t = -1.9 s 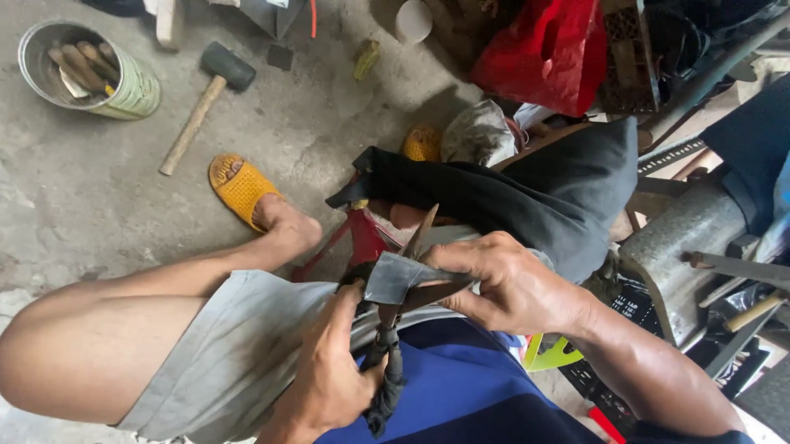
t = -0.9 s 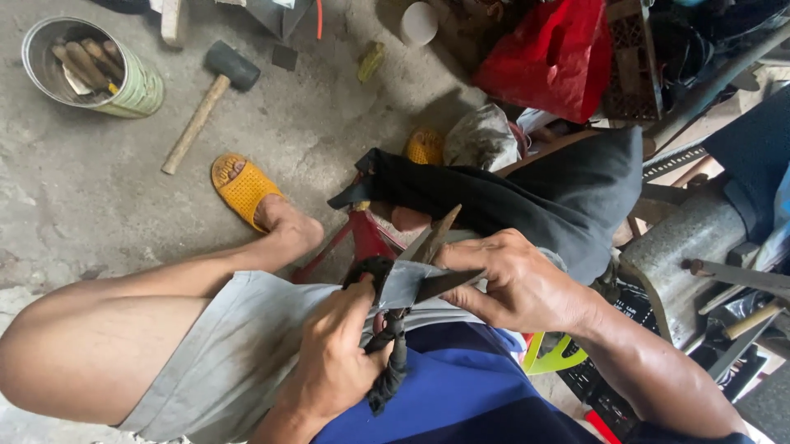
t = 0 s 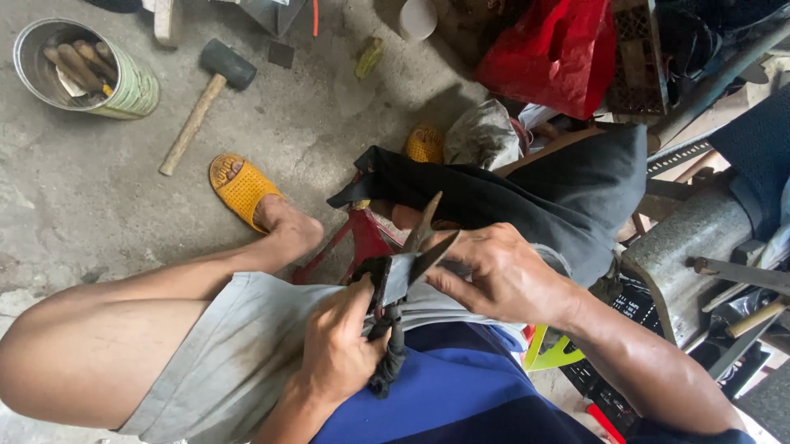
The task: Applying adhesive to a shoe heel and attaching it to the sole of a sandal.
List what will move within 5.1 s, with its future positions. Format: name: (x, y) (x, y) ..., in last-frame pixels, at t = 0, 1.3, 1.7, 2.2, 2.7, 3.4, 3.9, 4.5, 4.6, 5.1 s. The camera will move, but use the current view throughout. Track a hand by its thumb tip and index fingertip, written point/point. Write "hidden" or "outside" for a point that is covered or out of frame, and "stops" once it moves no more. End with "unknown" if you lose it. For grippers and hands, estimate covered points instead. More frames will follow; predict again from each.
scissors with black wrapped handles: (390, 300) (335, 132) (343, 99) (341, 90) stops
dark square rubber heel piece: (397, 276) (418, 66) (405, 42) (390, 14) outside (402, 158) (464, 348) (500, 362) (500, 366) (438, 316)
white sandal with clear block heel: hidden outside outside outside outside (258, 174) (333, 370) (364, 360) (361, 358) (347, 344)
left hand: (396, 322)/(373, 274) (335, 156)/(316, 145) (344, 128)/(327, 102) (278, 74)/(277, 69) outside (326, 238)/(184, 152) outside/(284, 429) outside/(339, 397) outside/(329, 390) (305, 358)/(379, 316)
right hand: (421, 276)/(412, 267) (421, 72)/(418, 66) (460, 69)/(453, 66) (394, 21)/(402, 9) (371, 9)/outside (429, 205)/(359, 135) (506, 399)/(422, 308) (521, 425)/(480, 346) (519, 423)/(493, 367) (472, 357)/(446, 322)

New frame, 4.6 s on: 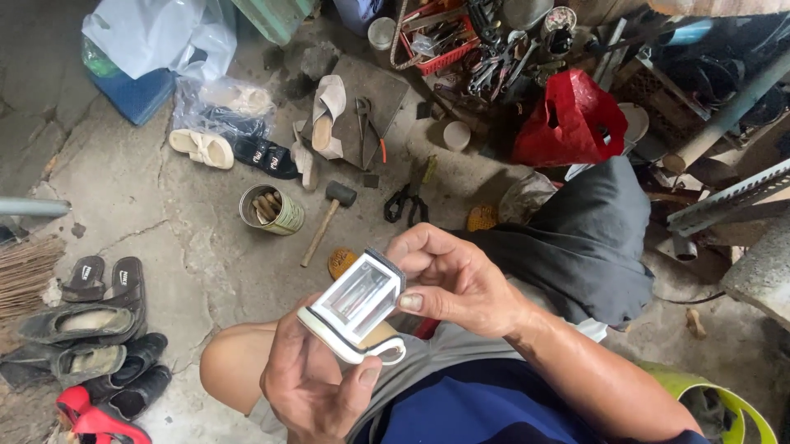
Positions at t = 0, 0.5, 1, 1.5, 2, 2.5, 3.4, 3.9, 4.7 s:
dark square rubber heel piece: (386, 265) (361, 248) (369, 256) (382, 255) (418, 258) hidden hidden hidden hidden
white sandal with clear block heel: (354, 312) (356, 315) (369, 326) (361, 294) (400, 305) (428, 283) (380, 304) (357, 309) (434, 193)
left hand: (366, 366)/(318, 303) (306, 283)/(357, 277) (314, 286)/(375, 303) (356, 321)/(352, 285) (406, 328)/(365, 286) (430, 335)/(373, 272) (373, 330)/(373, 274) (335, 303)/(358, 280) (358, 210)/(358, 213)
right hand: (403, 301)/(391, 272) (389, 277)/(369, 254) (378, 283)/(381, 257) (394, 286)/(390, 262) (430, 278)/(416, 266) (434, 304)/(421, 243) (399, 331)/(391, 254) (391, 278)/(371, 249) (418, 194)/(439, 168)

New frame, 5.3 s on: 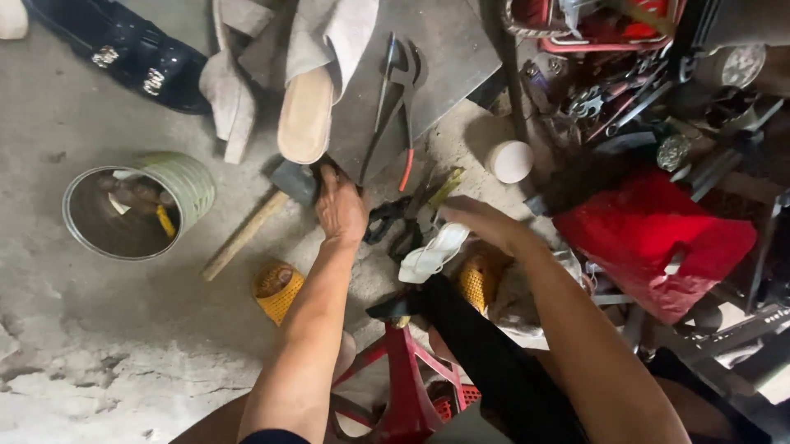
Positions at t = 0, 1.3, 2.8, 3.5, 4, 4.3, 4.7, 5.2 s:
dark square rubber heel piece: (328, 166) hidden outside outside outside outside outside outside
white sandal with clear block heel: (434, 253) outside outside outside outside outside outside outside
left hand: (370, 189)/(345, 178) (462, 429)/(378, 407) outside outside outside outside outside outside
right hand: (440, 208)/(451, 200) (525, 410)/(494, 384) outside outside outside outside outside outside

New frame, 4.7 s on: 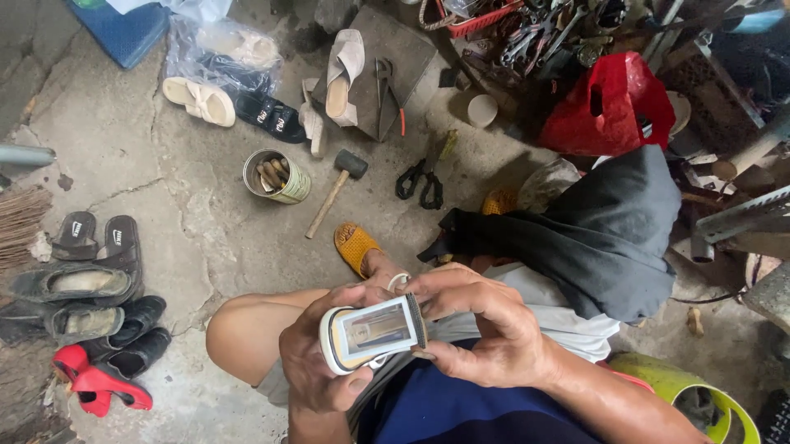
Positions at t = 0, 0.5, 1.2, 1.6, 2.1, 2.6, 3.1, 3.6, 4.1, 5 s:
dark square rubber heel piece: (417, 321) (405, 267) (408, 256) (423, 263) (424, 297) (382, 305) (323, 291) (359, 260) (397, 297) (416, 306)
white sandal with clear block heel: (368, 333) (378, 321) (381, 299) (386, 301) (402, 266) (424, 251) (414, 261) (427, 236) (401, 250) (408, 250)
left hand: (365, 371)/(353, 293) (330, 304)/(342, 232) (353, 316)/(334, 244) (384, 345)/(349, 261) (377, 343)/(342, 249) (380, 319)/(335, 242) (314, 295)/(320, 228) (350, 267)/(346, 223) (400, 302)/(342, 236) (423, 314)/(348, 245)
right hand: (423, 354)/(431, 313) (424, 297)/(410, 263) (439, 292)/(412, 248) (435, 299)/(432, 260) (433, 324)/(437, 296) (403, 347)/(420, 320) (434, 362)/(462, 358) (409, 303)/(409, 285) (404, 308)/(409, 272) (420, 319)/(427, 274)

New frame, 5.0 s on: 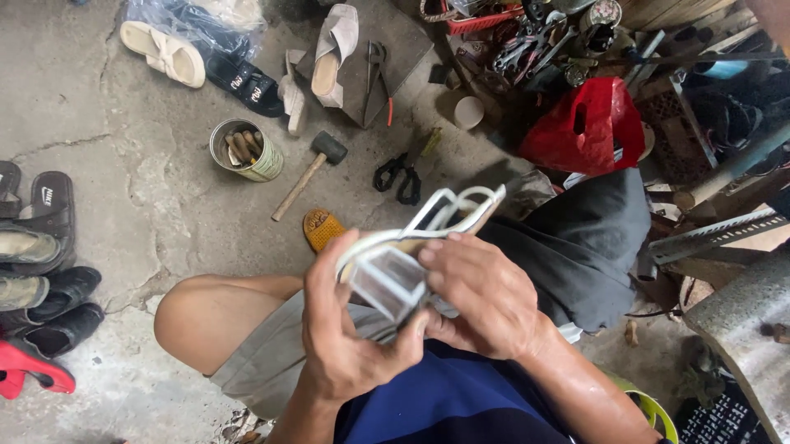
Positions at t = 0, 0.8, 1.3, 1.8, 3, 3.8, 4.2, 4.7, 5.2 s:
dark square rubber heel piece: (417, 308) (606, 202) (571, 191) (580, 182) (578, 189) (615, 150) (616, 148) (621, 152) (622, 153)
white sandal with clear block heel: (413, 249) (522, 214) (515, 185) (518, 208) (531, 168) (542, 190) (543, 186) (551, 181) (551, 175)
small white glue bottle: hidden hidden hidden hidden hidden (412, 221) (429, 211) (438, 197) (441, 189)
left hand: (426, 318)/(349, 238) (466, 211)/(465, 167) (560, 224)/(559, 222) (380, 431)/(396, 408) unknown
right hand: (418, 321)/(432, 276) (575, 233)/(602, 187) (559, 217)/(588, 176) (549, 208)/(577, 168) (564, 207)/(589, 163) (583, 175)/(630, 135) (586, 175)/(632, 132) (590, 179)/(635, 135) (592, 178)/(631, 138)

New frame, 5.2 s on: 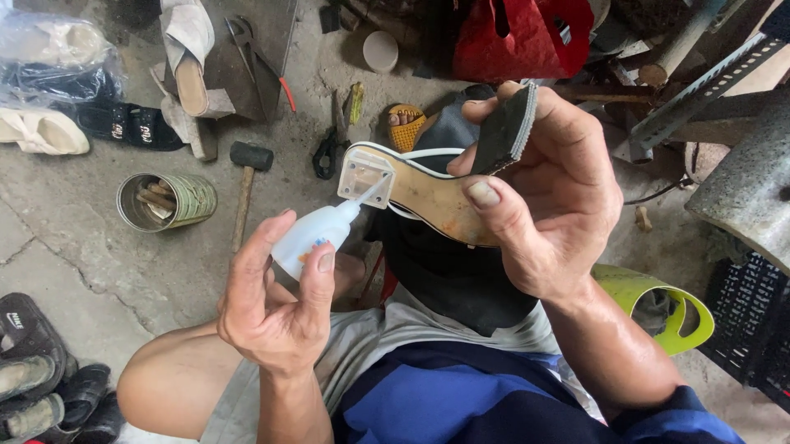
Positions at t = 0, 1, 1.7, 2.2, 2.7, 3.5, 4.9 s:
dark square rubber heel piece: (505, 130) (504, 126) (508, 124) (525, 112) (534, 107) (545, 102) (551, 101)
white sandal with clear block heel: (422, 194) (414, 190) (417, 193) (422, 189) (427, 186) (434, 181) (441, 177)
small white glue bottle: (315, 239) (305, 236) (293, 233) (305, 230) (309, 224) (316, 220) (290, 215)
left hand: (322, 248)/(279, 224) (311, 249)/(273, 222) (299, 249)/(266, 221) (305, 247)/(274, 220) (312, 240)/(278, 211) (313, 240)/(285, 210) (293, 228)/(254, 198)
right hand: (475, 182)/(514, 98) (475, 179)/(514, 94) (480, 176)/(522, 90) (494, 163)/(536, 82) (504, 154)/(548, 77) (516, 150)/(560, 74) (519, 147)/(568, 72)

